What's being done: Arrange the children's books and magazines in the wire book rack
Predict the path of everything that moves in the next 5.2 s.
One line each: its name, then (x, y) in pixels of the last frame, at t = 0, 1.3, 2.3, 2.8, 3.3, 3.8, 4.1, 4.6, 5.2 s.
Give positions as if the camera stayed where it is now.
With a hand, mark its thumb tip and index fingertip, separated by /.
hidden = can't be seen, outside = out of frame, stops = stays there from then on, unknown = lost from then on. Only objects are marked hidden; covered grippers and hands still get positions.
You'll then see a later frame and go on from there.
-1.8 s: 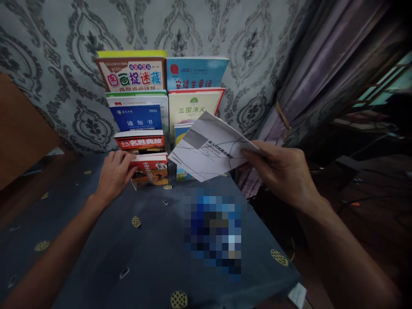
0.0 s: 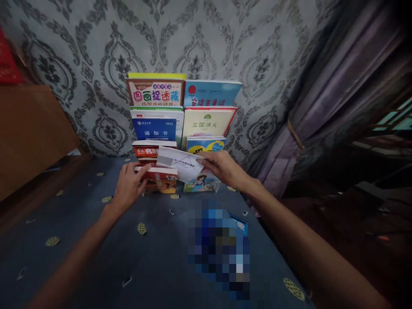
white booklet with line pattern: (181, 163) (156, 163) (157, 161) (155, 161) (155, 161) hidden hidden hidden hidden
left hand: (145, 177)/(150, 165) (138, 169)/(139, 170) (139, 171)/(141, 174) (139, 171)/(140, 175) (138, 169)/(142, 171) (136, 170)/(141, 170) (137, 175)/(144, 172) (150, 181)/(146, 173) (147, 184)/(144, 184)
right hand: (196, 161)/(199, 169) (166, 170)/(165, 173) (176, 161)/(174, 166) (177, 162)/(174, 167) (173, 161)/(169, 162) (168, 161)/(168, 163) (161, 169)/(166, 165) (167, 176)/(163, 171) (167, 174)/(164, 171)

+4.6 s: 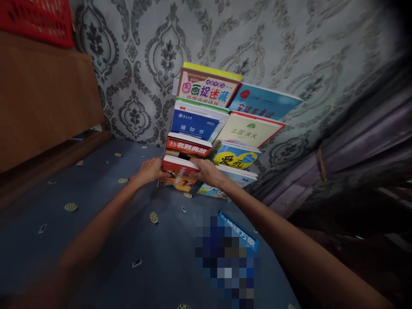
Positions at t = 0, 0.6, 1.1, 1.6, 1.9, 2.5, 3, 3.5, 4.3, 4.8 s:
left hand: (170, 174)/(167, 165) (166, 176)/(162, 175) (162, 179)/(162, 175) (171, 171)/(166, 171) (170, 169)/(160, 174) (170, 168)/(160, 173) (170, 164)/(160, 159) (171, 163)/(162, 157) (198, 164)/(198, 140) (203, 163)/(204, 135)
right hand: (190, 174)/(187, 168) (191, 172)/(188, 168) (190, 172)/(187, 168) (190, 171)/(185, 161) (191, 182)/(203, 163) (186, 185)/(189, 174) (188, 188)/(190, 173) (189, 185)/(197, 165) (247, 195)/(248, 183) (257, 184)/(258, 178)

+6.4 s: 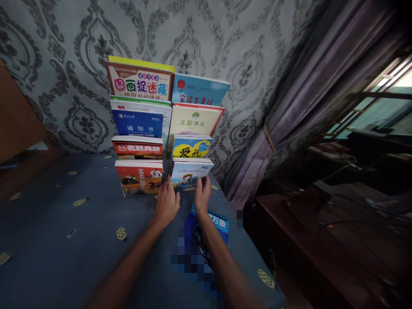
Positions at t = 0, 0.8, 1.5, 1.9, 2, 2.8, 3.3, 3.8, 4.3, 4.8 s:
left hand: (176, 191)/(170, 175) (174, 213)/(174, 198) (172, 197)/(175, 184) (173, 191)/(173, 184) (174, 189)/(174, 184) (174, 188)/(171, 174) (176, 190)/(171, 175) (180, 187)/(176, 178) (181, 178)/(175, 166) (181, 175)/(176, 160)
right hand: (200, 178)/(202, 172) (206, 208)/(208, 202) (196, 191)/(197, 181) (197, 193)/(196, 182) (197, 194)/(196, 182) (207, 178)/(210, 169) (208, 161)/(207, 163) (208, 162)/(201, 164) (207, 181)/(207, 182) (212, 233)/(221, 221)

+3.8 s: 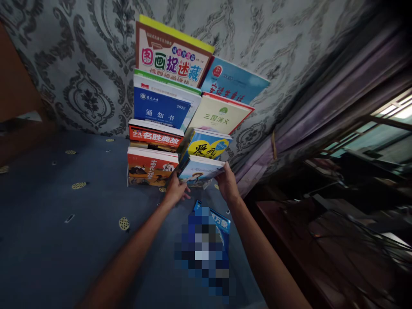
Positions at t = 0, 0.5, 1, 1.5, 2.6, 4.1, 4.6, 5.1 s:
blue book with Earth cover: (207, 240) (207, 240) (207, 242) (217, 256) (274, 151) (256, 131) (236, 136) (213, 151)
left hand: (188, 182)/(183, 173) (193, 175)/(187, 161) (195, 172)/(190, 155) (187, 174)/(192, 166) (188, 182)/(184, 162) unknown
right hand: (225, 162)/(214, 163) (220, 182)/(216, 182) (215, 232)/(223, 221) (236, 234)/(234, 235) (324, 161)/(312, 156) (283, 141)/(284, 142) (268, 142)/(270, 143) (235, 148)/(233, 145)

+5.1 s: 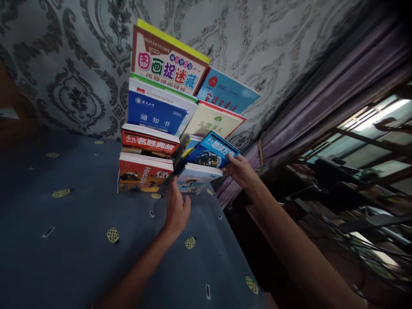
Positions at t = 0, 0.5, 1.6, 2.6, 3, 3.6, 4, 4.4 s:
blue book with Earth cover: (207, 158) (203, 161) (199, 161) (202, 164) (201, 163) (199, 162) (196, 161) hidden
left hand: (185, 196)/(177, 176) (180, 212)/(180, 194) (177, 195)/(169, 182) (187, 155)/(192, 151) (190, 153)/(186, 153) (186, 153)/(188, 152) (183, 155)/(182, 158) (184, 180)/(194, 167)
right hand: (228, 155)/(226, 153) (223, 159)/(221, 157) (216, 162)/(212, 161) (209, 162)/(204, 164) (209, 161)/(205, 165) (205, 164)/(205, 169) stops

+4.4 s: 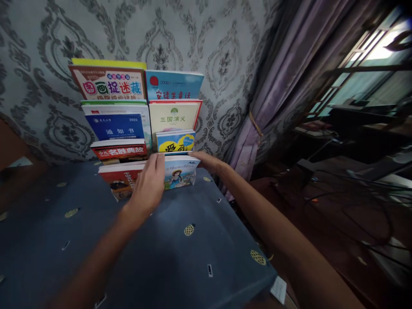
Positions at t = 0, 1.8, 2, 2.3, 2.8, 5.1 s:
left hand: (157, 174)/(166, 161) (167, 184)/(165, 175) (168, 184)/(166, 173) (168, 184)/(166, 175) (168, 184)/(165, 174) (172, 186)/(164, 171)
right hand: (186, 154)/(185, 159) (198, 163)/(191, 157) (198, 162)/(191, 156) (196, 160)/(190, 158) (197, 153)/(189, 151) (195, 168)/(191, 165)

